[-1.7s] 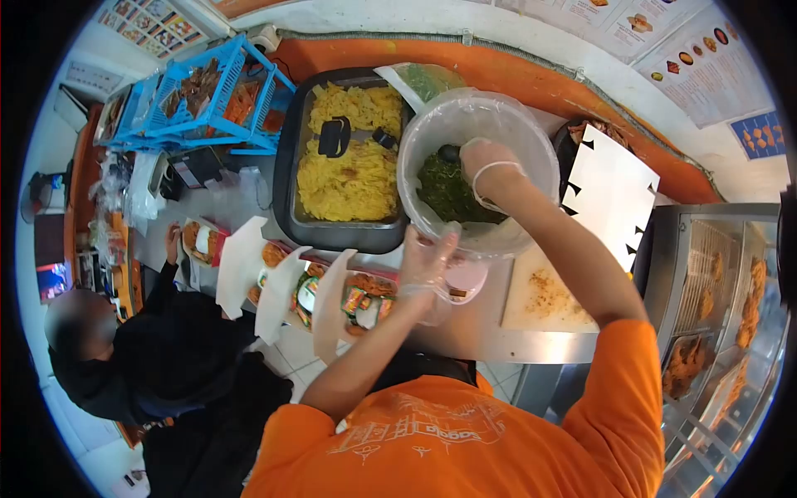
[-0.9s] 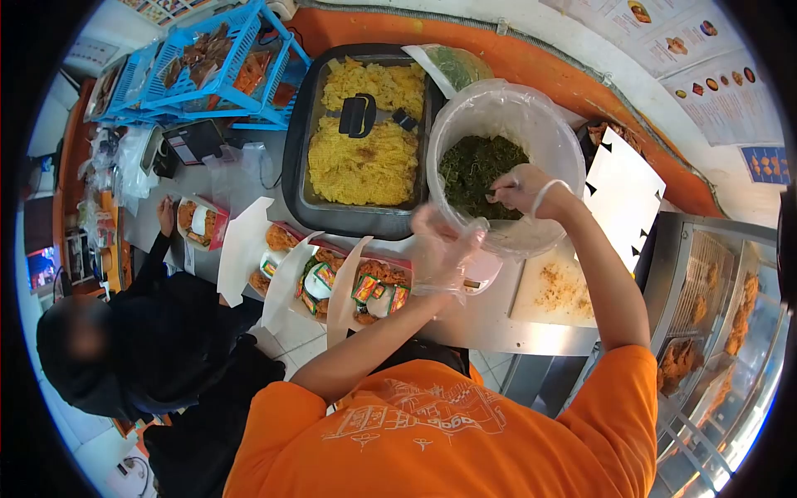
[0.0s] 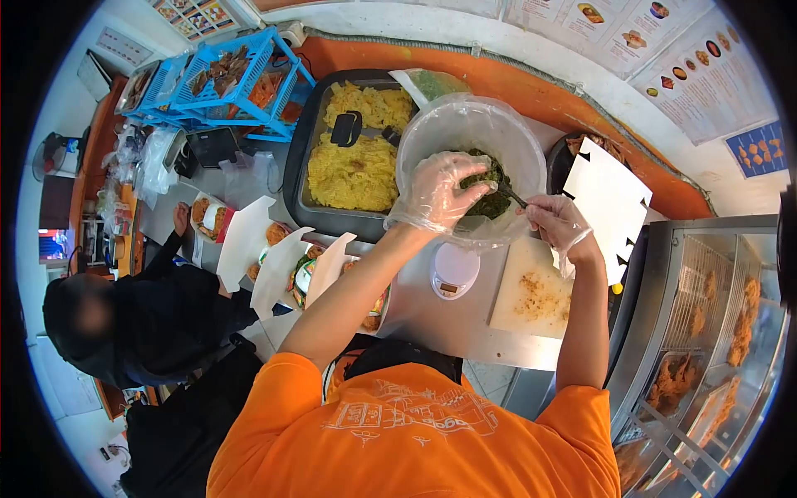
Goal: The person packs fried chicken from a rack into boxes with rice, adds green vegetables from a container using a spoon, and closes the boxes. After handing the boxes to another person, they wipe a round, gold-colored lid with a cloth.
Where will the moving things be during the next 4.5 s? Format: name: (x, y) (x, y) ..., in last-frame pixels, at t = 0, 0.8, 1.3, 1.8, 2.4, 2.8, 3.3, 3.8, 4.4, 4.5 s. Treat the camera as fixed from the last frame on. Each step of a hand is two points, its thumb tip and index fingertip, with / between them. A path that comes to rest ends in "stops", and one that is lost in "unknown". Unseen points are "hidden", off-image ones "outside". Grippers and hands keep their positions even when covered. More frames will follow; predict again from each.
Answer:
dark spoon: (513, 195) (386, 181) (270, 238) (253, 244) (251, 242) (443, 159) (487, 215) (501, 191) (503, 156) (471, 141)
left hand: (484, 189)/(484, 159) (243, 255)/(239, 244) (261, 300)/(268, 290) (272, 274)/(272, 270) (262, 279)/(262, 273) (262, 249)/(262, 236) (443, 263)/(446, 221) (472, 213)/(467, 167) (286, 205)/(268, 180) (243, 210)/(231, 196)
right hand: (530, 209)/(521, 214) (396, 187)/(397, 192) (272, 233)/(279, 233) (258, 233)/(265, 229) (259, 229)/(268, 227) (469, 179)/(468, 169) (501, 208)/(498, 212) (521, 200)/(515, 202) (530, 184)/(526, 182) (500, 168)/(496, 167)

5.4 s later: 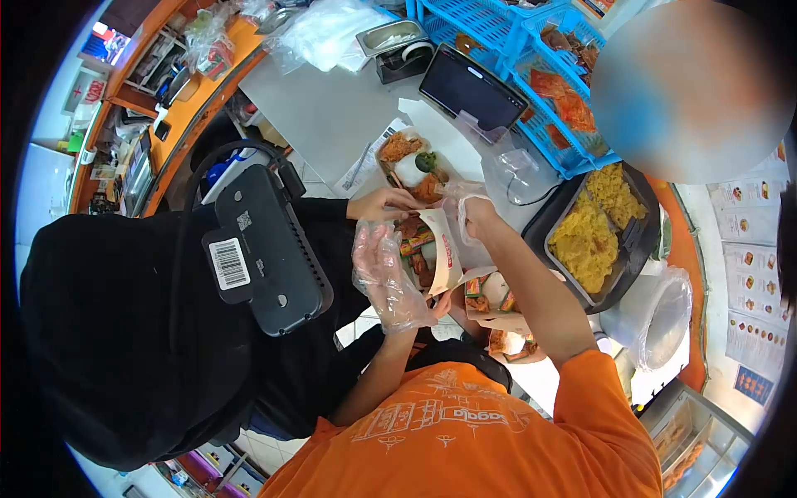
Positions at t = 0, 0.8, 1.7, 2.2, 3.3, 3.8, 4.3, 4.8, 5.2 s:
dark spoon: (432, 172) (445, 158) hidden hidden hidden hidden hidden hidden hidden
red and white meal box: (426, 253) (467, 259) (593, 283) stops
left hand: (391, 253)/(364, 228) (432, 264)/(398, 230) (663, 341)/(655, 332) (697, 337)/(690, 310) (655, 387)/(677, 381) (651, 383)/(676, 373) (665, 383)/(681, 363) (678, 374)/(677, 368) (682, 359)/(678, 362)
right hand: (445, 184)/(442, 186) (467, 178)/(466, 175) (688, 349)/(687, 341) (683, 381)/(693, 361) (689, 356)/(678, 359) (700, 347)/(687, 351) (690, 363)/(676, 366) (686, 373)/(698, 370) (659, 381)/(689, 372)

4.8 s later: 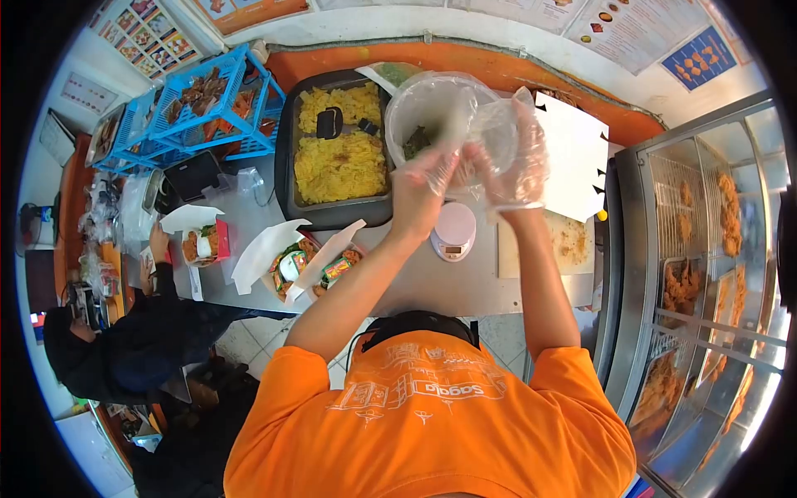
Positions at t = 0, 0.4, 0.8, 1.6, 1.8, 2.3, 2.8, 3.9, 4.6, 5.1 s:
left hand: (454, 156)/(462, 150) (447, 137)/(460, 144) (453, 136)/(462, 148) (453, 142)/(460, 151) (427, 154)/(437, 157) (435, 235)/(456, 229) (421, 164)/(419, 169) (372, 340)/(360, 329) (336, 457)/(336, 433) (395, 412)/(387, 412)
right hand: (484, 138)/(511, 113) (463, 188)/(478, 133) (456, 218)/(452, 172) (457, 252)/(442, 211) (518, 283)/(495, 243) (493, 243)/(492, 239) (499, 230)/(497, 219) (404, 292)/(389, 280) (375, 440)/(359, 443) (354, 423)/(365, 427)

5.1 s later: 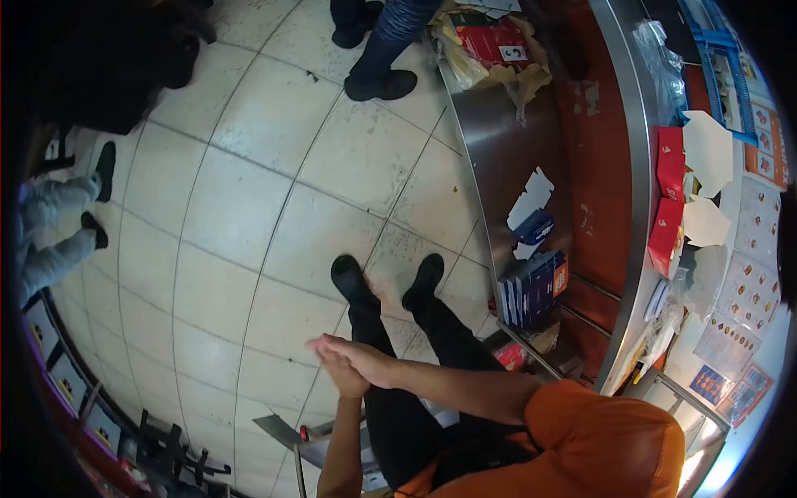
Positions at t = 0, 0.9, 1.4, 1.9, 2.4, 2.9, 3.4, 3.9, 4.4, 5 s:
round gold lid: hidden (559, 48) (562, 48) (574, 83) (573, 90) (530, 181) (536, 370) (505, 482) outside outside
left hand: (359, 355)/(334, 337) (291, 286)/(284, 284) (330, 205)/(321, 199) (355, 177)/(346, 170) (390, 152)/(381, 145) (505, 171)/(496, 174) (549, 372)/(533, 351) (529, 482)/(520, 467) outside/(553, 494) outside/(614, 491)
right hand: (329, 331)/(316, 345) (552, 68)/(566, 64) (560, 64)/(563, 62) (566, 100)/(572, 92) (563, 98)/(567, 95) (520, 243)/(528, 235) (452, 440)/(446, 437) outside outside outside

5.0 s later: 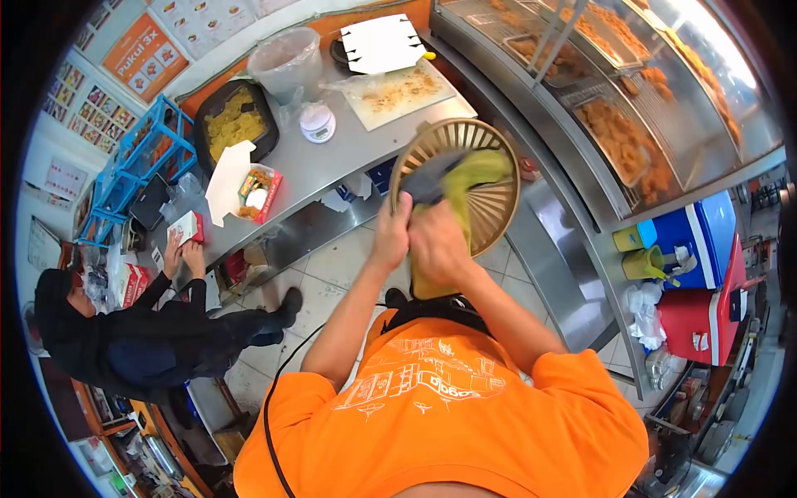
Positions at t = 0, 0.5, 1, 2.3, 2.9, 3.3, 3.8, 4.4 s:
round gold lid: (456, 189) (426, 168) (425, 158) (388, 145) (387, 131) (373, 132) (352, 133) (315, 123)
grey and yellow-green cloth: (451, 199) (425, 130) (420, 133) (412, 162) (398, 126) (394, 137) (382, 162) (368, 89)
left hand: (410, 200)/(421, 193) (380, 190)/(390, 176) (382, 205)/(384, 178) (354, 218)/(306, 172) (354, 212)/(294, 168) (347, 217)/(287, 175) (324, 217)/(271, 178) (323, 221)/(279, 182)
right hand: (437, 217)/(448, 200) (412, 170)/(406, 162) (398, 162)/(399, 155) (387, 173)/(384, 148) (372, 149)/(380, 143) (367, 163)/(371, 142) (350, 175)/(355, 146) (330, 105)/(356, 117)

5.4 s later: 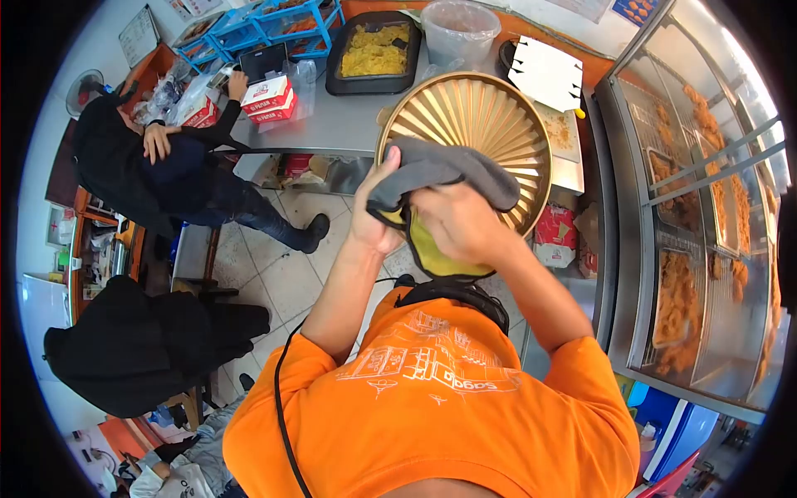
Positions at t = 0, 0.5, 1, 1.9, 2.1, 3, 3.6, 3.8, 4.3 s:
round gold lid: (464, 159) (452, 141) (443, 130) (448, 136) (430, 120) (435, 140) (474, 177) (474, 181) (496, 198)
grey and yellow-green cloth: (438, 193) (448, 203) (441, 204) (502, 138) (476, 157) (470, 153) (498, 166) (492, 201) (515, 185)
left hand: (387, 157)/(422, 151) (379, 157)/(399, 131) (369, 155)/(386, 123) (400, 225)/(355, 146) (379, 203)/(322, 132) (374, 215)/(331, 149) (413, 234)/(385, 170) (416, 236)/(385, 172) (444, 254)/(414, 190)
right hand: (431, 224)/(410, 208) (439, 234)/(417, 209) (430, 244)/(413, 212) (470, 154)/(475, 137) (441, 168)/(456, 145) (448, 162)/(447, 123) (464, 163)/(471, 138) (456, 198)/(469, 162) (484, 183)/(497, 147)

